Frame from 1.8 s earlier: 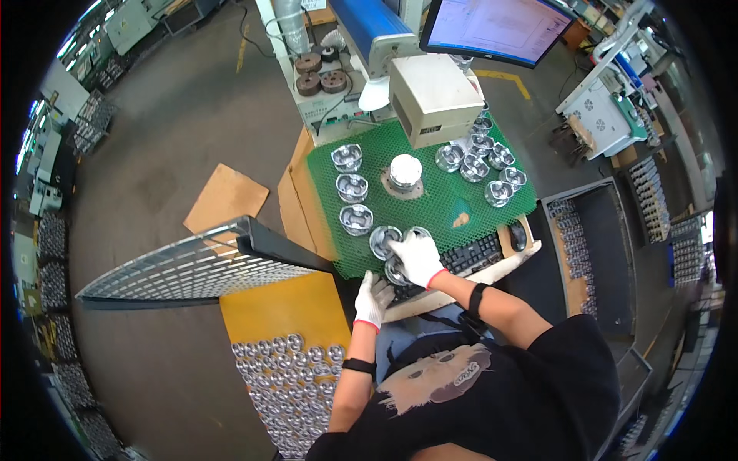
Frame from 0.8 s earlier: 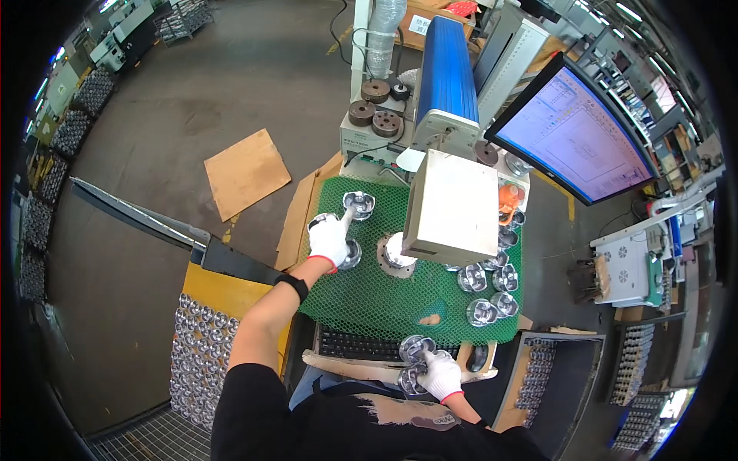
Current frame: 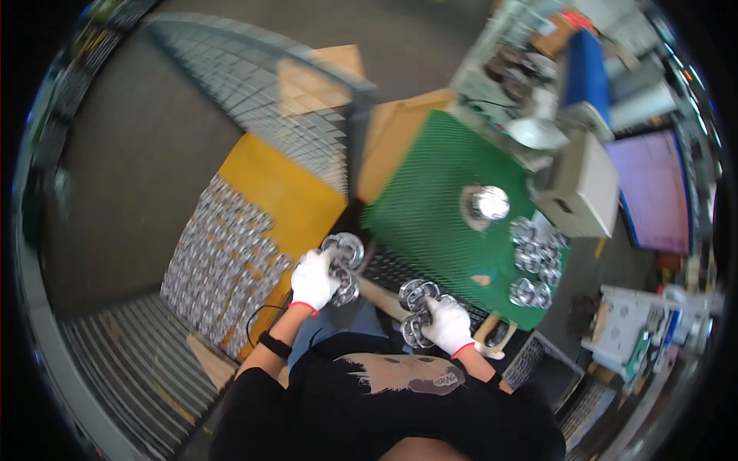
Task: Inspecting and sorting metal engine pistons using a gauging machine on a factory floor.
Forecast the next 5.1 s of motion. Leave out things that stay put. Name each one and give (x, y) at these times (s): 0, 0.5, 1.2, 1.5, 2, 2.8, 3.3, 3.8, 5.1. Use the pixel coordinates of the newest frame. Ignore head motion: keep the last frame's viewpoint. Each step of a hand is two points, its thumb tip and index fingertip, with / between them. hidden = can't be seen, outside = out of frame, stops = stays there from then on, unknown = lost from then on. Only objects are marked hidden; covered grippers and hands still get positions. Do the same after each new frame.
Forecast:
bunch of three silver pistons: (424, 312) (301, 258) (294, 237) (305, 206) (289, 176) (297, 188) (285, 189) (275, 193) hidden
bunch of three silver pistons: (337, 266) (238, 353) (261, 299) (264, 244) (275, 202) (246, 182) (235, 171) (248, 154) (248, 154)
left hand: (336, 278)/(337, 256) (248, 364)/(237, 351) (270, 318)/(264, 304) (271, 260)/(270, 247) (278, 206)/(280, 200) (252, 183)/(249, 170) (242, 179)/(238, 163) (278, 200)/(272, 186) (281, 266)/(265, 253)
right hand: (425, 324)/(427, 304) (304, 263)/(300, 256) (299, 241)/(291, 233) (303, 211)/(304, 213) (290, 189)/(285, 182) (293, 191)/(294, 188) (284, 195)/(283, 192) (298, 197)/(299, 196) (307, 211)/(312, 202)

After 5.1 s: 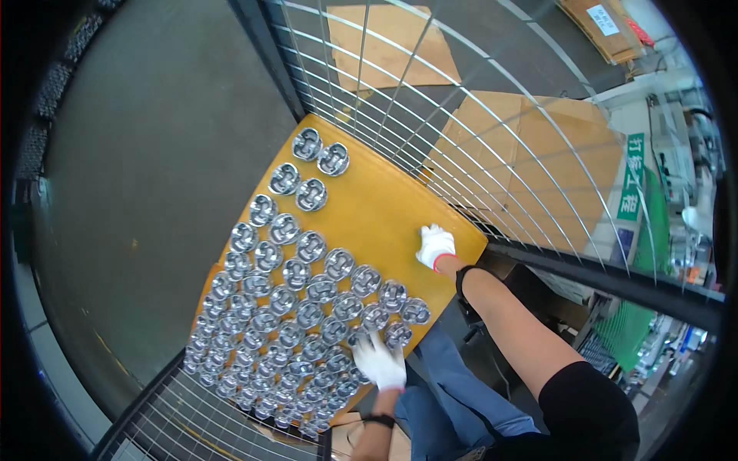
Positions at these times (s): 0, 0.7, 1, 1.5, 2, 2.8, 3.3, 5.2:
bunch of three silver pistons: hidden hidden hidden hidden hidden (484, 456) (483, 451) (597, 402)
left hand: (399, 345)/(371, 329) (331, 428)/(333, 424) (321, 388)/(331, 391) (488, 385)/(481, 385) (546, 435)/(551, 425) (548, 429)/(548, 425) (553, 429)/(553, 424) (537, 417)/(530, 402)
right hand: (421, 251)/(425, 236) (483, 403)/(486, 393) (528, 425)/(525, 423) outside outside (482, 457)/(476, 456) (480, 446)/(484, 446) (590, 405)/(593, 397)

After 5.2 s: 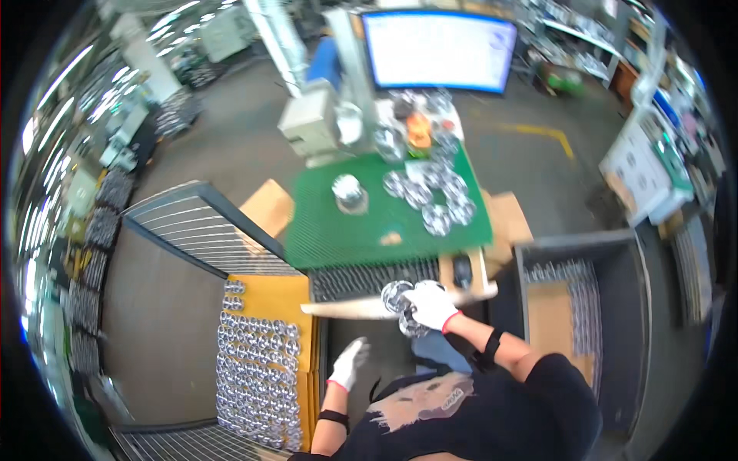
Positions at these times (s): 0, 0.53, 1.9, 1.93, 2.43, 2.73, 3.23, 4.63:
bunch of three silver pistons: (412, 305) (392, 236) hidden hidden hidden hidden hidden hidden
silver piston: (347, 189) (347, 189) (347, 189) (347, 189) (330, 199) (320, 205) (262, 322) (279, 297)
silver piston: hidden hidden (294, 255) (300, 257) (375, 261) (384, 207) (358, 201) (344, 192)
left hand: (355, 349)/(360, 345) (380, 257)/(401, 254) (298, 264)/(293, 253) (303, 265)/(295, 256) (341, 201)/(345, 198) (335, 209)/(320, 203) (275, 331)/(267, 327) (298, 307)/(287, 298)
right hand: (415, 314)/(410, 305) (395, 244)/(388, 229) (307, 252)/(317, 252) (309, 252)/(321, 247) (390, 239)/(372, 247) (367, 209)/(376, 195) (352, 214)/(352, 185) (340, 211)/(343, 187)

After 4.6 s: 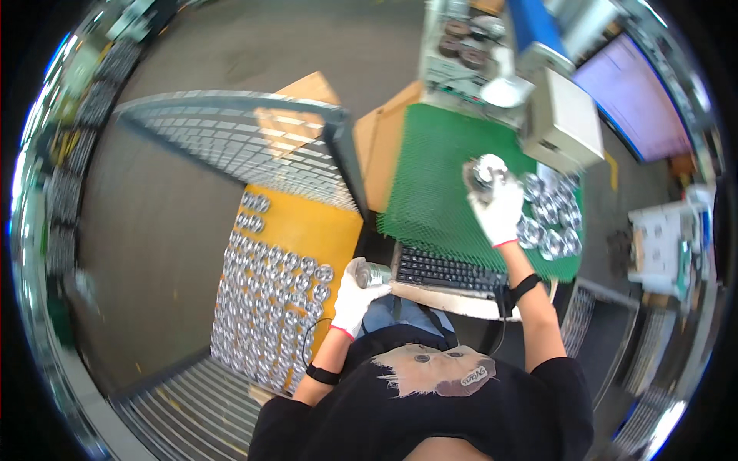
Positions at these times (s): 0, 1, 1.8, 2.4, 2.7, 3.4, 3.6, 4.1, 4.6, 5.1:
silver piston: (371, 275) (398, 270) (437, 136) stops
silver piston: (488, 172) (490, 173) (490, 173) (490, 173) (490, 173) (490, 173) (490, 173) (481, 165) (344, 288) (384, 270)
silver piston: (529, 233) (529, 233) (529, 233) (510, 237) (411, 256) (453, 259) (495, 280) (512, 235) (482, 174) (478, 173)
left hand: (387, 289)/(363, 262) (381, 271)/(385, 263) (382, 267)/(377, 258) (393, 266)/(390, 253) (374, 285)/(373, 268) (423, 287)/(441, 270) (408, 227)/(397, 209) (484, 189)/(472, 163) (355, 292)/(335, 276) (397, 283)/(374, 261)
right hand: (478, 194)/(494, 171) (405, 273)/(397, 258) (445, 290)/(450, 288) (489, 239)/(492, 238) (433, 234)/(410, 238) (459, 242)/(435, 248) (507, 272)/(486, 269) (505, 233)/(500, 223) (482, 171)/(486, 156) (473, 179)/(475, 157)

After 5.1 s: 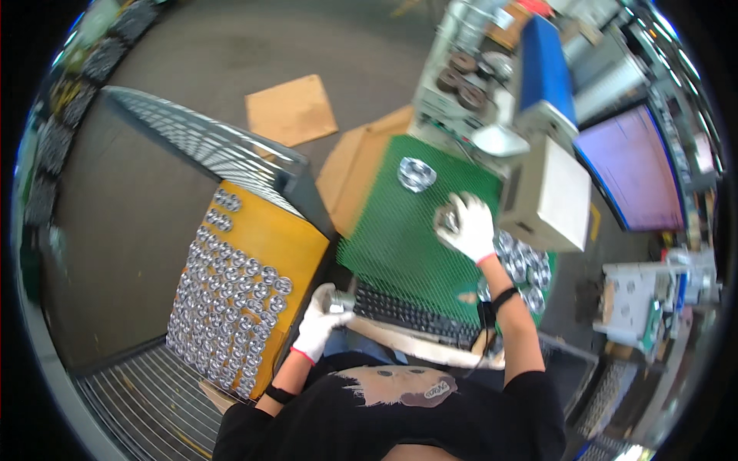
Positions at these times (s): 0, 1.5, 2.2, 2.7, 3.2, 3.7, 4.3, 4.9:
silver piston: (338, 303) (351, 339) (397, 224) (407, 204) stops
silver piston: (496, 287) (496, 287) (496, 287) (496, 287) (480, 301) (342, 286) (402, 318) (479, 288)
left hand: (350, 316)/(331, 288) (359, 360)/(346, 295) (337, 332)/(334, 310) (359, 323)/(360, 299) (346, 318)/(348, 294) (341, 316)/(337, 281) (387, 332)/(382, 298) (444, 228)/(437, 198)
right hand: (447, 222)/(455, 200) (400, 337)/(381, 328) (393, 229)/(398, 232) (411, 327)/(414, 325) (470, 301)/(471, 302) (371, 277)/(347, 270) (399, 318)/(394, 293) (473, 282)/(475, 273)

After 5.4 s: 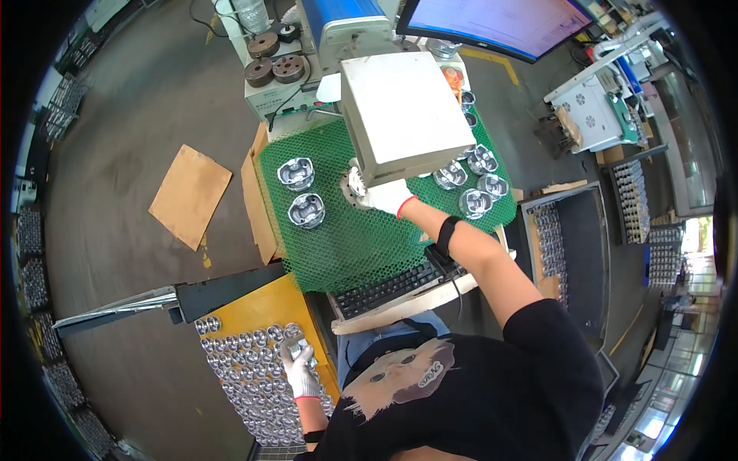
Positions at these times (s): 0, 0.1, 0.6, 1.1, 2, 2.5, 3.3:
silver piston: (297, 349) (298, 353) (313, 348) (329, 324) (312, 241) (317, 245) (317, 245)
silver piston: (475, 203) (475, 203) (475, 203) (475, 203) (475, 203) (472, 205) (299, 322)
left hand: (309, 349)/(289, 336) (310, 354)/(289, 341) (321, 347)/(304, 331) (340, 331)/(320, 309) (311, 319)/(321, 315) (336, 285)/(339, 281) (322, 334)/(296, 303)
right hand: (355, 183)/(348, 178) (354, 182)/(347, 178) (348, 187)/(356, 175) (380, 306)/(376, 283) (319, 241)/(323, 235) (467, 218)/(466, 213) (326, 293)/(305, 297)

